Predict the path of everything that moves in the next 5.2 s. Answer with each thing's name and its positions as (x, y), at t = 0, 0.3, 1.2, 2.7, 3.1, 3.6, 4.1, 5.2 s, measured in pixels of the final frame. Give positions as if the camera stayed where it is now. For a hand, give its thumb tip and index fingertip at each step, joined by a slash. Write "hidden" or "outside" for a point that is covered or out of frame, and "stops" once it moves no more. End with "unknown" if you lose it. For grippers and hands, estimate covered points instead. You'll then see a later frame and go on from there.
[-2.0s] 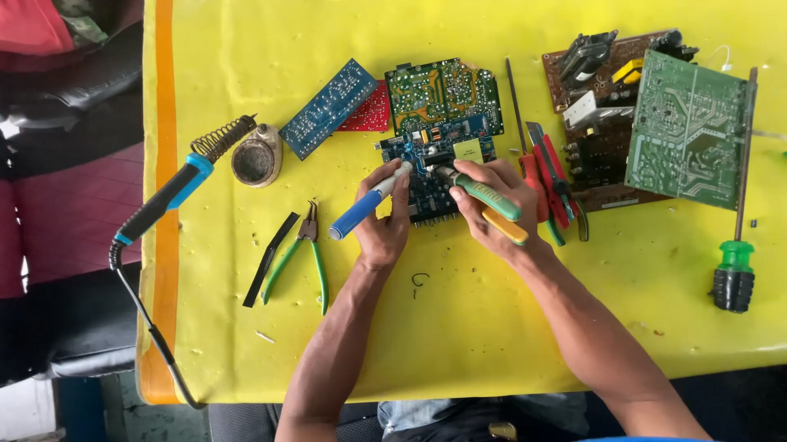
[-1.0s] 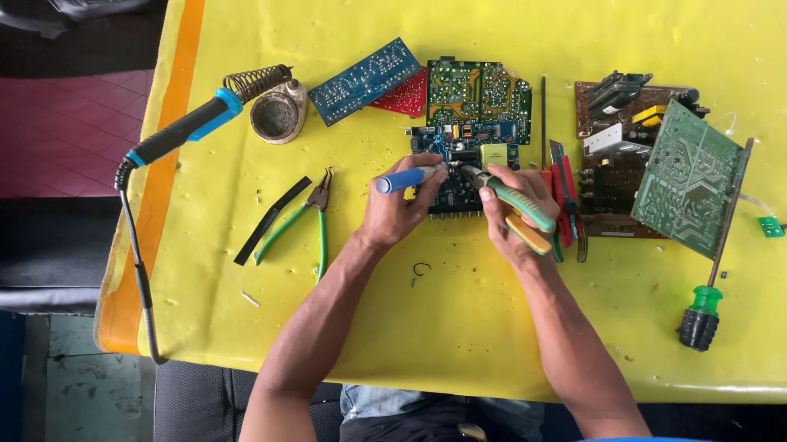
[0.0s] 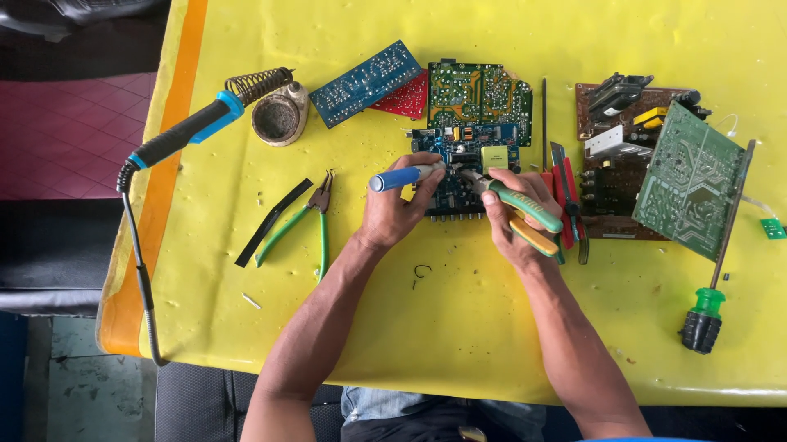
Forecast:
blue and white marker pen: (405, 177) (403, 173) (414, 183) (423, 193) (413, 189) (407, 185) (403, 179) (401, 177)
pliers with green and orange handles: (515, 207) (514, 207) (514, 207) (512, 209) (548, 199) (572, 189) (571, 188) (566, 188)
right hand: (488, 191)/(494, 171) (488, 189)/(494, 171) (488, 191)/(494, 171) (483, 190)/(490, 170) (520, 182)/(529, 157) (541, 171)/(553, 150) (540, 165)/(556, 144) (547, 169)/(558, 145)

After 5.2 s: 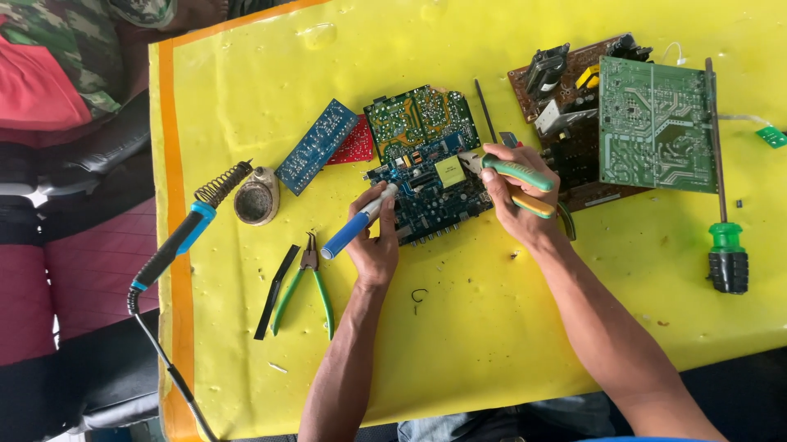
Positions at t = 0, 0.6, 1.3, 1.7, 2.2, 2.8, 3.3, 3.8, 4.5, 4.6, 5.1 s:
pliers with green and orange handles: (513, 182) (515, 180) (506, 187) (467, 183) (460, 188) (471, 187) (466, 193) (467, 187) stops
left hand: (391, 202)/(383, 189) (394, 201)/(385, 188) (401, 203)/(393, 190) (400, 204)/(392, 189) (396, 202)/(388, 187) (403, 203)/(392, 190) (405, 201)/(394, 190) (407, 198)/(396, 190) (396, 203)/(386, 190) stops
right hand: (488, 171)/(490, 146) (491, 169)/(490, 146) (481, 174)/(483, 145) (443, 173)/(441, 149) (439, 175)/(441, 156) (450, 175)/(448, 158) (451, 178)/(451, 159) (453, 174)/(452, 154) (444, 176)/(444, 155) stops

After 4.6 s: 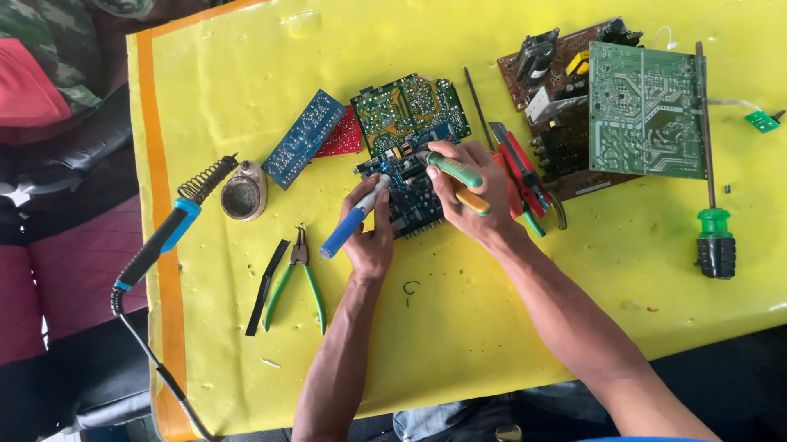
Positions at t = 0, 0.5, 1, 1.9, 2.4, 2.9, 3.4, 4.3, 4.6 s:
pliers with green and orange handles: (455, 178) (457, 176) (464, 174) (486, 162) (503, 149) (497, 153) stops
right hand: (432, 167)/(432, 146) (436, 163)/(435, 146) (437, 164)/(437, 143) (457, 148)/(456, 128) (479, 139)/(477, 124) (473, 141)/(474, 124) stops

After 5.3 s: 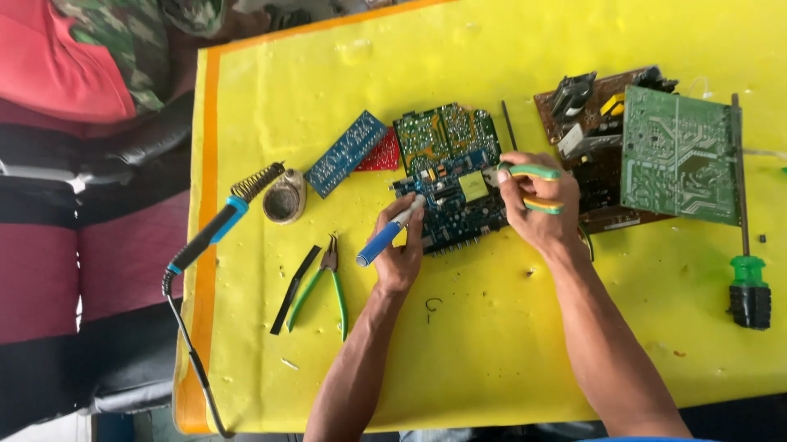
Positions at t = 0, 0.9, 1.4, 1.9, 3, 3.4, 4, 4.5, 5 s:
pliers with green and orange handles: (526, 183) (525, 184) (524, 184) (525, 182) (532, 182) (530, 182) (520, 202) (496, 217) (502, 210)
left hand: (423, 214)/(415, 198) (422, 213)/(415, 200) (421, 212)/(414, 199) (418, 210)/(410, 196) (420, 211)/(414, 198) (420, 212)/(411, 199) (421, 214)/(412, 203) (419, 223)/(412, 214) (426, 227)/(419, 218)
right hand: (501, 173)/(505, 157) (503, 173)/(505, 156) (500, 171)/(503, 155) (500, 172)/(503, 157) (506, 170)/(510, 155) (505, 173)/(507, 160) (488, 194)/(486, 179) (466, 220)/(463, 206) (472, 213)/(469, 199)

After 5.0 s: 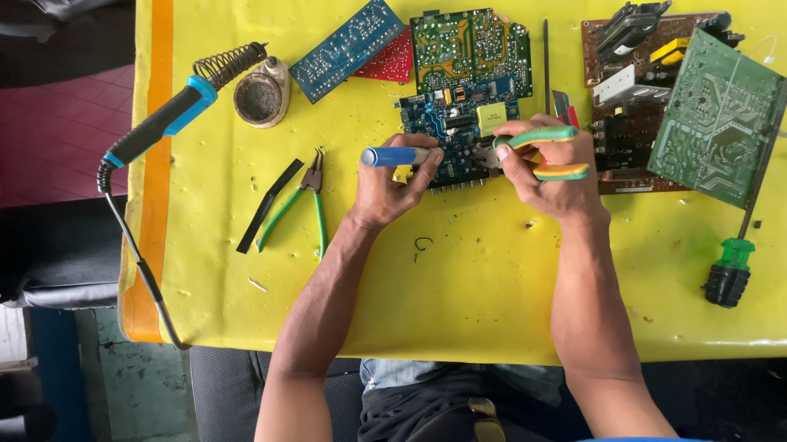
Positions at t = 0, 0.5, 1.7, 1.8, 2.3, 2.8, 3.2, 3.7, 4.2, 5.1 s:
pliers with green and orange handles: (532, 151) (538, 151) (559, 138) (558, 138) (573, 129) (560, 137) (563, 135) (561, 136) (574, 134) (573, 134)
left hand: (439, 156)/(433, 144) (441, 158)/(433, 149) (431, 145)/(427, 128) stops
right hand: (498, 149)/(496, 132) (502, 150)/(499, 135) (528, 128)/(529, 114) (528, 127)/(530, 113) (545, 118)/(540, 108) (526, 127)/(526, 112) (530, 126)/(530, 110) (529, 124)/(528, 107) (538, 122)/(534, 107) (540, 133)/(538, 118)

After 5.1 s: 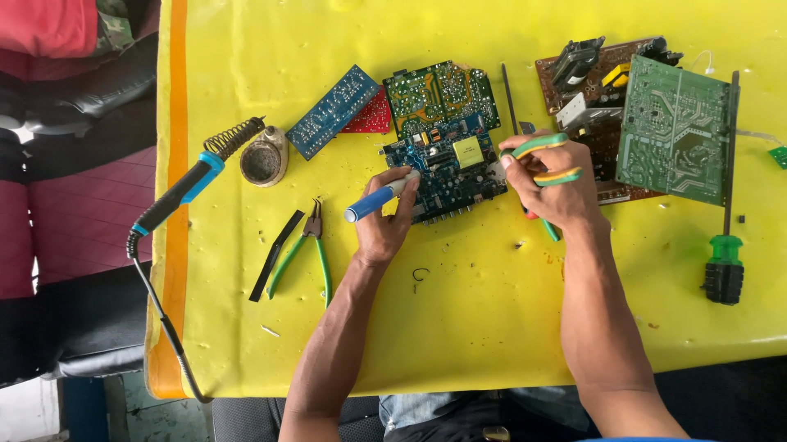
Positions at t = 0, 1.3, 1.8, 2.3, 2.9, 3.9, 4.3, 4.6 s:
pliers with green and orange handles: (535, 161) (491, 175) (483, 182) stops
right hand: (506, 163)/(503, 150) (466, 167)/(463, 152) (462, 167)/(459, 154) (460, 172)/(460, 159) stops

